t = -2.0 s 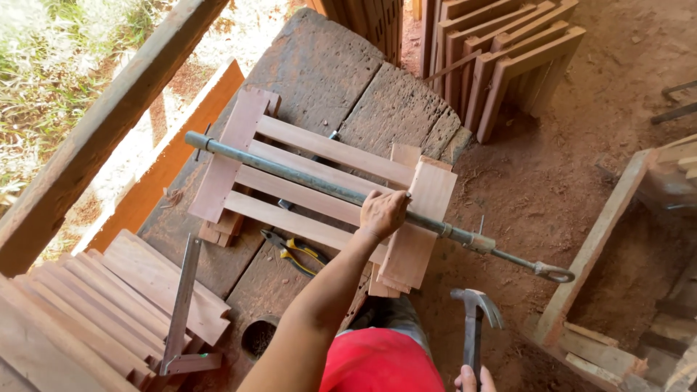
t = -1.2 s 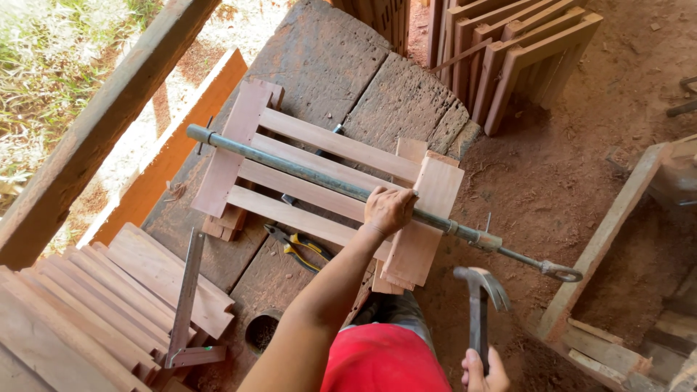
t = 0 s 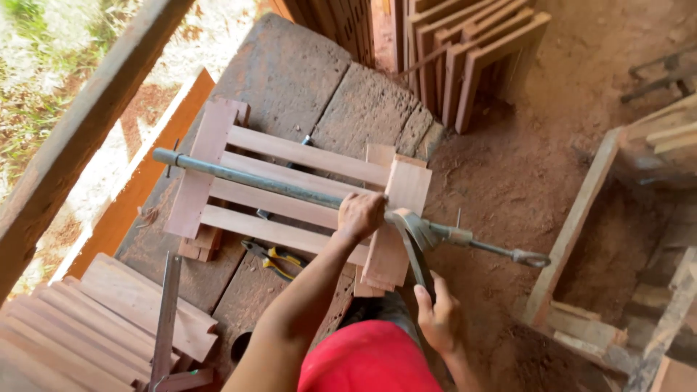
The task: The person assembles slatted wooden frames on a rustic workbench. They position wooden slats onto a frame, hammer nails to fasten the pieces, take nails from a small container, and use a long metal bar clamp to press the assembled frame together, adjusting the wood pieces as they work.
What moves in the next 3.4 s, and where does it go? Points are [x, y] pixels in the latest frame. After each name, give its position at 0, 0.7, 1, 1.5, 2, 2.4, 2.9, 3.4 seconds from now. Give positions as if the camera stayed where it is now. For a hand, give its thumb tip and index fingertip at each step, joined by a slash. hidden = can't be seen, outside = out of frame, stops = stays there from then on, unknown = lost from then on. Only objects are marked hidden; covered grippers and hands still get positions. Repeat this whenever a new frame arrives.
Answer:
claw hammer: [418, 261] [449, 300] [451, 294] [445, 203] [437, 196] [433, 198] [456, 266] [424, 311]
left hand: [382, 205]/[384, 201] [398, 176]/[395, 177] [397, 177]/[395, 177] [399, 181]/[399, 179] [398, 182]/[401, 179] [399, 181]/[402, 177] [378, 174]/[378, 167] [308, 326]/[306, 321]
right hand: [420, 289]/[427, 271] [445, 331]/[444, 326] [447, 327]/[448, 320] [443, 238]/[452, 222] [438, 227]/[448, 209] [431, 226]/[441, 213] [450, 291]/[458, 273] [458, 374]/[459, 352]

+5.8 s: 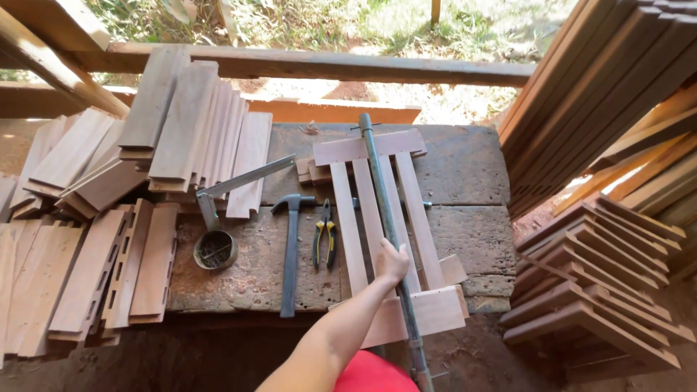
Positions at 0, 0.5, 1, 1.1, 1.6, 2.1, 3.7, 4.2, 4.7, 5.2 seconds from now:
long metal bar clamp: [396, 256] [397, 251] [405, 253] [404, 254] [402, 255] [398, 256] [417, 231] [497, 188] [498, 195] [497, 181]
left hand: [405, 247]/[390, 247] [404, 246]/[390, 246] [407, 229]/[401, 236] [408, 229]/[401, 236] [407, 229]/[398, 236] [404, 232]/[396, 240] [430, 230]/[432, 238] [498, 186]/[497, 196] [365, 296]/[356, 288] [311, 366]/[301, 367]

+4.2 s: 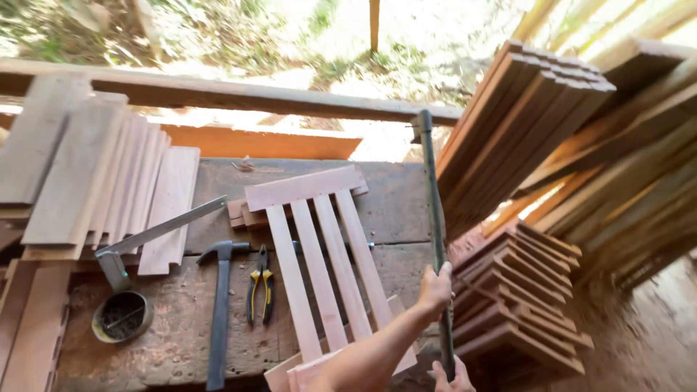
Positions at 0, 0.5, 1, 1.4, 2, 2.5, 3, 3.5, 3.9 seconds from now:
long metal bar clamp: [441, 267] [439, 265] [439, 253] [432, 245] [419, 237] stops
left hand: [442, 259]/[441, 267] [300, 374]/[290, 363] outside outside [166, 327]/[167, 320] [235, 366]/[240, 359] [279, 318]/[275, 307] [291, 264]/[296, 270] [300, 261]/[305, 268]
right hand: [438, 361]/[448, 352] [428, 274]/[435, 271] [430, 292]/[455, 274] [440, 380]/[456, 364] outside outside outside outside outside

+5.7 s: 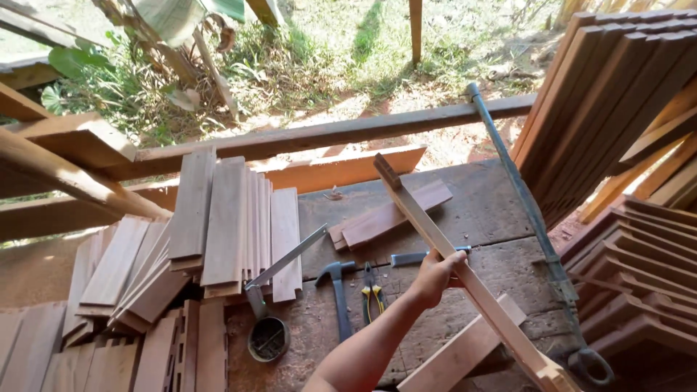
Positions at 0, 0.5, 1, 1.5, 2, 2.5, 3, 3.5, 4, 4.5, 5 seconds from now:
slatted wooden frame: [466, 272] [451, 269] [454, 269] [464, 268] [432, 262] [426, 262] [436, 260] [426, 255] [433, 258] [419, 259] [419, 259]
flat wooden support board: [463, 351] [463, 351] [463, 351] [463, 351] [463, 351] [442, 369] [463, 352] [462, 345] [500, 344] [486, 338] [486, 338]
left hand: [461, 254]/[460, 256] [454, 269]/[454, 267] [463, 273]/[461, 270] [464, 242]/[461, 246] [468, 205]/[451, 219] [459, 209]/[445, 224] [411, 325]/[408, 318] [416, 293]/[419, 302] [401, 282]/[414, 306] [389, 299]/[380, 302] [309, 367]/[301, 368]

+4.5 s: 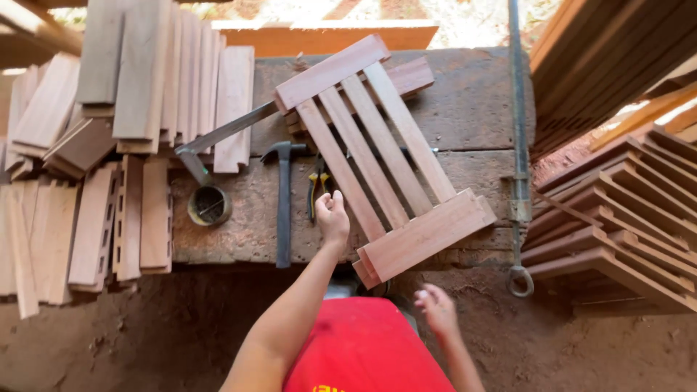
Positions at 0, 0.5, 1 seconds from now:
left hand: [337, 191]/[331, 193] [248, 239]/[241, 239] [296, 252]/[285, 243]
right hand: [423, 290]/[424, 282] [418, 276]/[414, 274] [300, 244]/[308, 234]

